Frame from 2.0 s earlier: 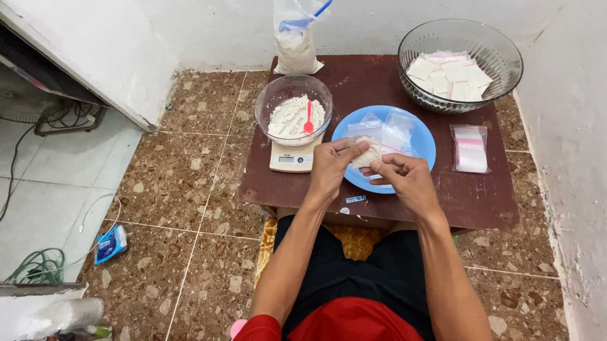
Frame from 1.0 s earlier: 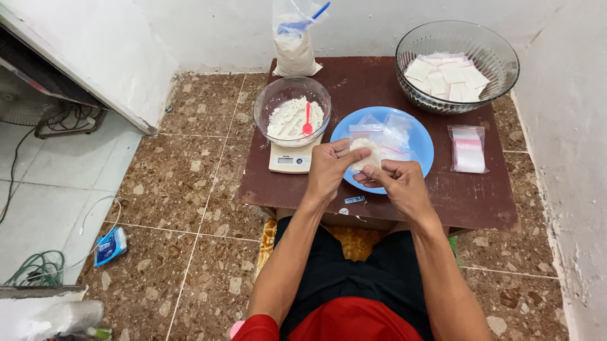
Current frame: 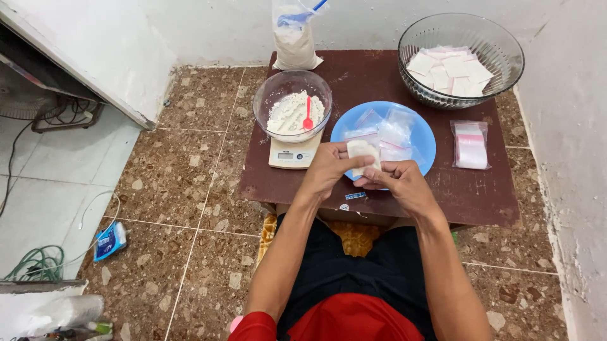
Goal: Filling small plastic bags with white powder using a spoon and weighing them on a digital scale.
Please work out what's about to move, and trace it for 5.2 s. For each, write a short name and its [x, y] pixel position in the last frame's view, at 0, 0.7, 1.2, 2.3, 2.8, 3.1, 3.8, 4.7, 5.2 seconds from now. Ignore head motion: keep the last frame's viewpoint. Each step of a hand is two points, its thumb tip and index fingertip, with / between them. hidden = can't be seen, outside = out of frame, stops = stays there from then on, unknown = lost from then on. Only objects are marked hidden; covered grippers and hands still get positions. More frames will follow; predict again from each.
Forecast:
small zip bag of white powder: [363, 154] [366, 158] [367, 157] [366, 156] [369, 159] [370, 162] [375, 160] [368, 139] [370, 129]
left hand: [378, 159]/[373, 148] [388, 153]/[379, 146] [382, 144]/[376, 138] [375, 153]/[371, 143] [368, 152]/[369, 142] [365, 158]/[366, 149] [371, 153]/[370, 143] [367, 126]/[365, 121] [368, 115]/[365, 113]
right hand: [362, 172]/[361, 175] [364, 173]/[362, 175] [363, 172]/[362, 177] [362, 172]/[361, 176] [371, 163]/[373, 154] [371, 156]/[366, 153] [388, 153]/[373, 153] [393, 122]/[374, 117] [390, 116]/[371, 110]

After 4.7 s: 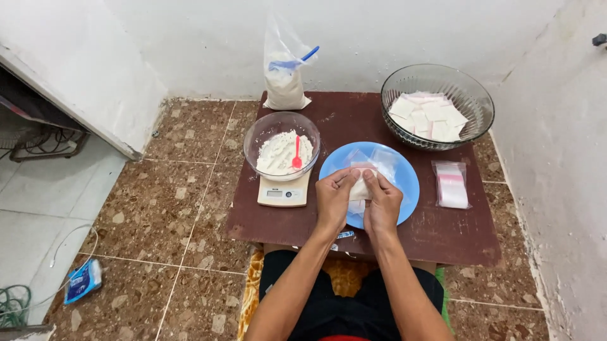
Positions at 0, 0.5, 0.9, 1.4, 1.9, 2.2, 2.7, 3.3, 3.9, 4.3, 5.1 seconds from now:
small zip bag of white powder: [360, 184] [362, 173] [362, 173] [365, 175] [366, 175] [366, 177] [368, 177] [365, 177] [360, 188] [364, 178] [372, 170]
left hand: [359, 172]/[357, 166] [359, 161]/[357, 158] [362, 160]/[358, 158] [370, 164]/[367, 162] [374, 174]/[367, 169] [375, 170]/[369, 165] [376, 181]/[370, 174] [348, 166]/[360, 166] [335, 169]/[363, 170] [340, 160]/[362, 160] [355, 152]/[363, 151]
right hand: [383, 169]/[365, 162] [381, 162]/[362, 154] [382, 165]/[362, 157] [390, 166]/[368, 156] [396, 167]/[371, 155] [399, 168]/[374, 155] [405, 167]/[378, 152] [407, 174]/[377, 157] [411, 177]/[380, 159] [417, 168]/[384, 150] [423, 161]/[391, 146]

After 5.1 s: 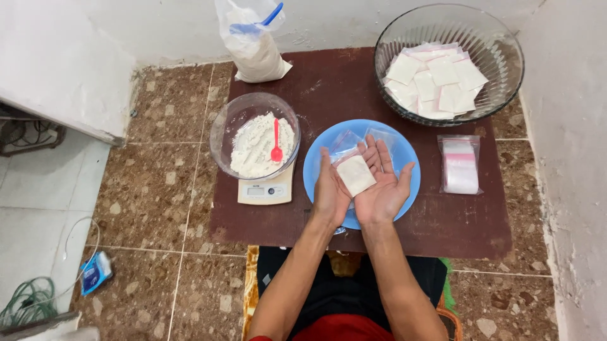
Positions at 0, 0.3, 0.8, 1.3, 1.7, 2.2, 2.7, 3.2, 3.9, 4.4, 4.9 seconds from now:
small zip bag of white powder: [355, 174] [348, 170] [356, 175] [415, 124] [434, 68] [439, 67] [442, 72] stops
left hand: [332, 155]/[344, 149] [351, 148]/[360, 141] [370, 153]/[373, 140] [330, 152]/[334, 138] [325, 156]/[333, 146] [322, 160]/[327, 149] [320, 171]/[324, 157] [310, 176]/[312, 163] [325, 179]/[331, 177] [339, 176]/[325, 171] [328, 174]/[332, 175]
right hand: [415, 164]/[378, 141] [398, 159]/[380, 151] [394, 164]/[362, 155] [420, 117]/[412, 100] [431, 59]/[430, 51] [437, 59]/[441, 44] [358, 166]/[354, 157] [335, 197]/[328, 179] [340, 180]/[333, 177] [345, 181]/[344, 178] [336, 180]/[335, 179]

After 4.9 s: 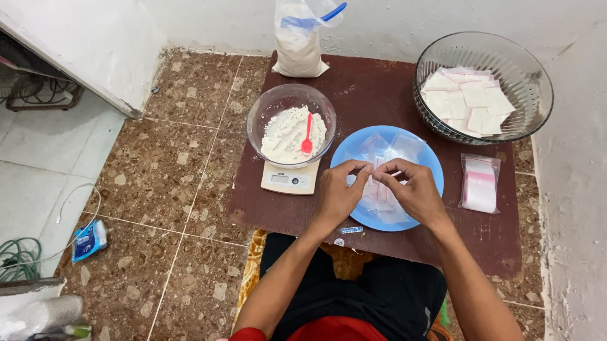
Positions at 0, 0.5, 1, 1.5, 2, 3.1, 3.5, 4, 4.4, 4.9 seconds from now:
small clear zip bag: [372, 185] [374, 185] [373, 184] [380, 179] [378, 177] [274, 136] [265, 135] stops
left hand: [370, 167]/[372, 168] [375, 171]/[374, 170] [365, 173]/[366, 176] [385, 186]/[383, 155] [385, 185]/[376, 160] [289, 140]/[273, 126] [276, 140]/[261, 128] stops
right hand: [374, 174]/[374, 173] [376, 176]/[374, 173] [377, 178]/[378, 177] [385, 177]/[386, 177] [384, 177]/[387, 170] [320, 137]/[319, 130] [307, 144]/[304, 127] [303, 146]/[300, 133] [301, 144]/[300, 136] [307, 148]/[304, 137]

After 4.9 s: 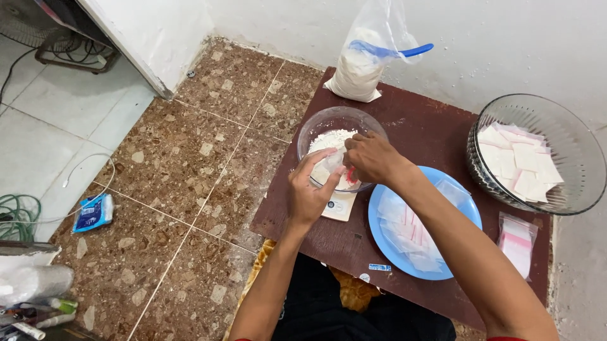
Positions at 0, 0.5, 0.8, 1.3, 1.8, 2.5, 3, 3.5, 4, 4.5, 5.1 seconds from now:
small clear zip bag: [333, 162] [332, 162] [318, 154] [298, 142] [290, 146] [312, 152] [337, 151] [332, 153] [314, 147] [307, 146] [308, 148]
small red plastic spoon: [351, 172] [349, 165] [345, 149] [348, 138] [321, 153] [347, 164] [366, 142] [339, 147] [368, 161] [339, 177] [321, 168]
left hand: [343, 169]/[333, 154] [341, 170]/[332, 154] [326, 162]/[319, 146] [308, 152]/[299, 136] [302, 154]/[292, 138] [322, 160]/[311, 141] [350, 161]/[336, 139] [350, 157]/[335, 136] [328, 155]/[311, 133] [319, 154]/[302, 134] [319, 156]/[305, 137]
right hand: [355, 175]/[355, 164] [351, 159]/[356, 157] [363, 150]/[353, 147] [368, 143]/[368, 143] [334, 153]/[328, 152] [353, 166]/[346, 162] [375, 142]/[366, 140] [356, 147]/[350, 149] [384, 155]/[380, 155] [349, 175]/[346, 177] [327, 172]/[323, 167]

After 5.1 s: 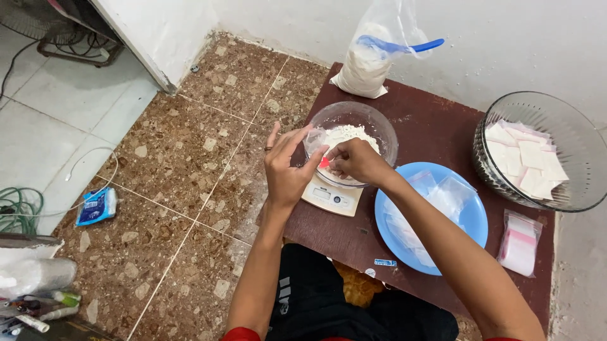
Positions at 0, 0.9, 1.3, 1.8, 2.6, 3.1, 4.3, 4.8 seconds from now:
small clear zip bag: [315, 141] [323, 139] [338, 141] [339, 147] [326, 152] [327, 149] [358, 141] [366, 143]
small red plastic spoon: [325, 162] [360, 134] [371, 134] [364, 139] [345, 144] [356, 131] [355, 163] [355, 163]
left hand: [326, 149]/[312, 129] [339, 147]/[324, 125] [352, 150]/[338, 127] [354, 153]/[342, 129] [339, 156]/[331, 137] [316, 143]/[319, 142] [343, 137]/[345, 133] [354, 137]/[357, 133]
right hand: [332, 166]/[328, 162] [370, 139]/[364, 132] [381, 140]/[374, 132] [374, 144]/[368, 137] [358, 144]/[358, 151] [373, 134]/[367, 134] [369, 157]/[379, 120] [375, 160]/[382, 130]

